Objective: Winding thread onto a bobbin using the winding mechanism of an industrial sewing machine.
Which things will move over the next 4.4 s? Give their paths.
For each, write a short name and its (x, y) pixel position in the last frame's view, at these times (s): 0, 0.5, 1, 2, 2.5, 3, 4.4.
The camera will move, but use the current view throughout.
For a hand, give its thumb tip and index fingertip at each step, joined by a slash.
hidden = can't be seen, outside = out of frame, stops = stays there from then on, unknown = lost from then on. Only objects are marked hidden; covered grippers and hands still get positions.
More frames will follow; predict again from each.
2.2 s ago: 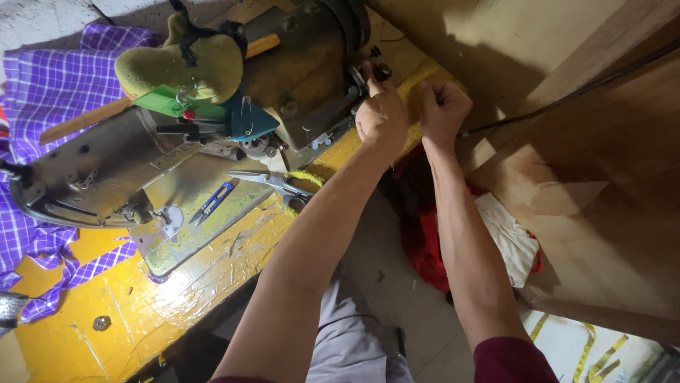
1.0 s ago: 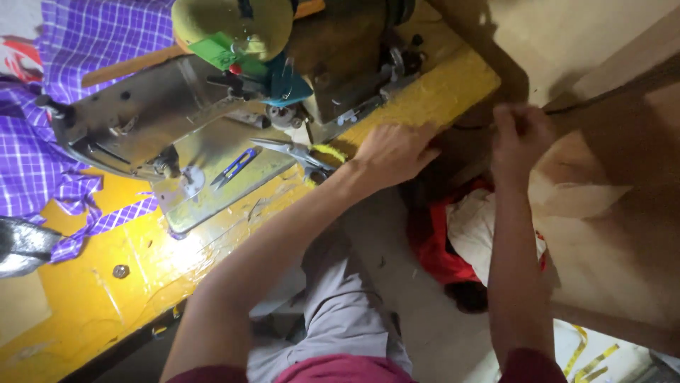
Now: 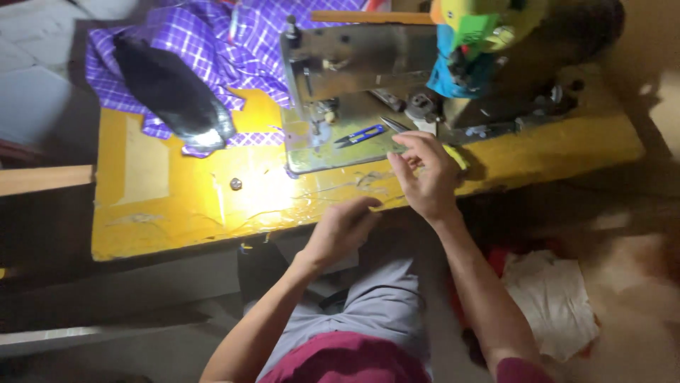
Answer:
thin sewing thread: (393, 147) (328, 75) (349, 158) (473, 240) (612, 124) (597, 71) (584, 80)
left hand: (377, 217)/(384, 206) (325, 200)/(329, 189) (315, 194)/(319, 183) (469, 234)/(468, 234) (512, 232)/(522, 232) (591, 188)/(607, 188) (585, 192)/(602, 187)
right hand: (393, 152)/(396, 139) (326, 77)/(341, 76) (342, 156)/(340, 161) (472, 249)/(475, 236) (605, 123)/(602, 128) (583, 75)/(585, 72) (569, 83)/(587, 105)

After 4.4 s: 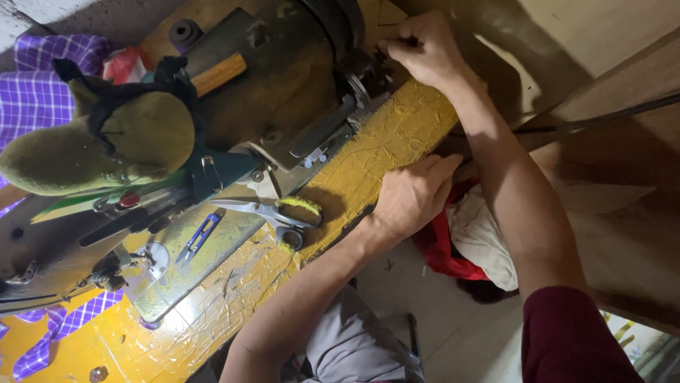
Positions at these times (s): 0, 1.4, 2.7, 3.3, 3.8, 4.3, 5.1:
thin sewing thread: (382, 46) (400, 67) (389, 51) (383, 49) (389, 54) (398, 66) (380, 31)
left hand: (446, 172)/(460, 158) (436, 163)/(451, 152) stops
right hand: (380, 44)/(407, 62) (407, 63)/(413, 81) (402, 42)/(426, 63) (387, 43)/(392, 56) (401, 46)/(423, 66) (404, 60)/(408, 69) (392, 37)/(373, 41)

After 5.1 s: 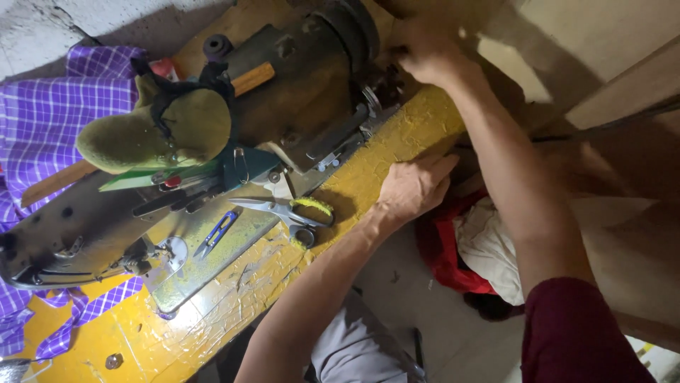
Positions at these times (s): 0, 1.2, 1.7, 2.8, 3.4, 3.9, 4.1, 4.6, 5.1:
thin sewing thread: (391, 49) (389, 47) (406, 68) (384, 70) (475, 102) (411, 94) (417, 65) (426, 79) (425, 84)
left hand: (442, 170)/(453, 161) (447, 171)/(455, 159) (444, 169)/(448, 166) (445, 170)/(441, 167) (448, 169)/(461, 150) (454, 187)/(466, 171) (431, 200)/(436, 190) (401, 138)/(399, 118) (408, 129)/(388, 100)
right hand: (401, 55)/(384, 58) (401, 55)/(389, 58) (408, 58)/(406, 69) (398, 67)/(399, 80) (472, 138)/(469, 99) (427, 78)/(412, 99) (421, 60)/(427, 65) (434, 77)/(429, 83) (432, 81)/(441, 112)

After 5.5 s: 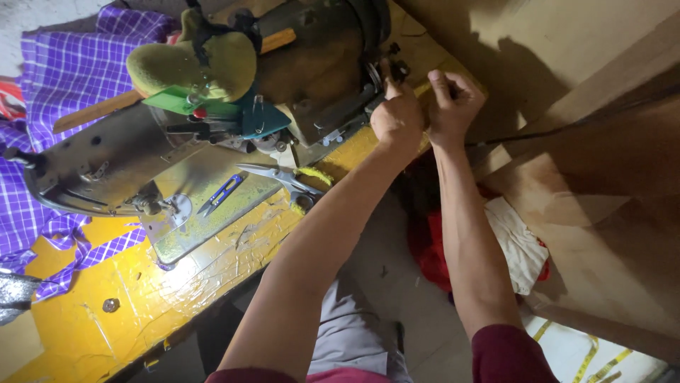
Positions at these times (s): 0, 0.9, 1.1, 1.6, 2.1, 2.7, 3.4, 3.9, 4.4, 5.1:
left hand: (403, 113)/(395, 82) (406, 107)/(395, 101) (408, 106)/(394, 98) (406, 107)/(391, 79) (405, 105)/(392, 77) (406, 104)/(392, 83) (403, 93)/(392, 76) (399, 62)/(395, 60) (413, 88)/(406, 79) (395, 110)/(392, 91)
right hand: (435, 70)/(432, 88) (418, 74)/(420, 79) (418, 72)/(418, 78) (425, 72)/(419, 89) (428, 74)/(428, 99) (426, 75)/(430, 99) (427, 73)/(422, 92) (424, 71)/(422, 88) (437, 72)/(437, 94) (436, 75)/(435, 95)

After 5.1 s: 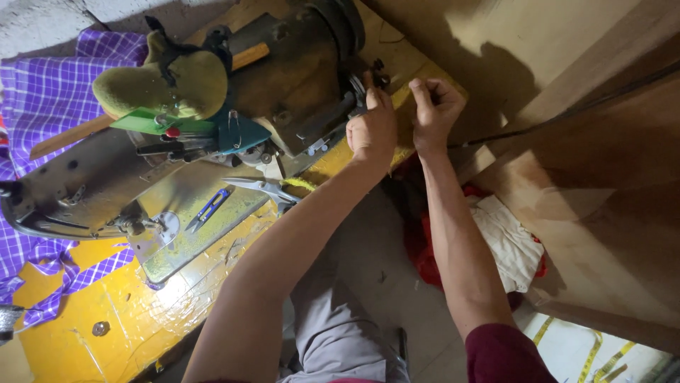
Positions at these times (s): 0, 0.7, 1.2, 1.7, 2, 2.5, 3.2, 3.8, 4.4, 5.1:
thin sewing thread: (410, 82) (406, 80) (406, 79) (402, 81) (404, 78) (403, 80) (403, 95) (410, 92) stops
left hand: (378, 114)/(373, 95) (381, 117)/(369, 75) (376, 119)/(367, 74) (383, 116)/(370, 77) (399, 108)/(371, 84) (391, 108)/(372, 83) (387, 107)/(372, 80) (381, 116)/(373, 70) (383, 116)/(371, 71) (386, 117)/(375, 76)
right hand: (413, 77)/(414, 97) (410, 77)/(412, 101) (409, 77)/(411, 101) (405, 78)/(406, 98) (407, 78)/(406, 90) (406, 81)/(410, 93) (408, 93)/(411, 101) (411, 89)/(424, 112) (415, 88)/(415, 107) (414, 87)/(418, 103)

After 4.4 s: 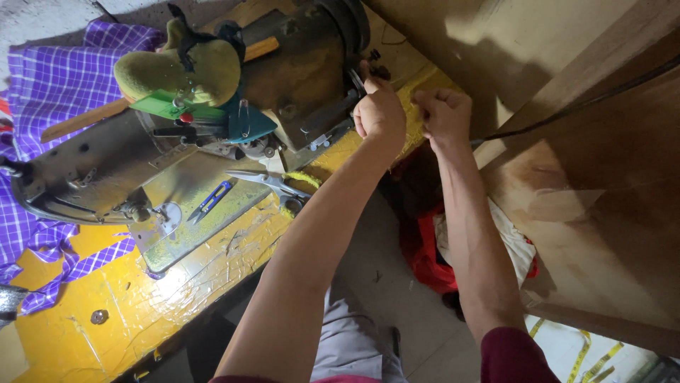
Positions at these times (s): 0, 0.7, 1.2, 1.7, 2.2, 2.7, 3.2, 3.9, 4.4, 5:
left hand: (383, 117)/(372, 74) (385, 118)/(376, 78) (382, 117)/(373, 74) (390, 111)/(375, 83) stops
right hand: (415, 91)/(415, 109) (414, 90)/(417, 105) (418, 83)/(419, 100) (420, 83)/(422, 91) (422, 83)/(423, 93) stops

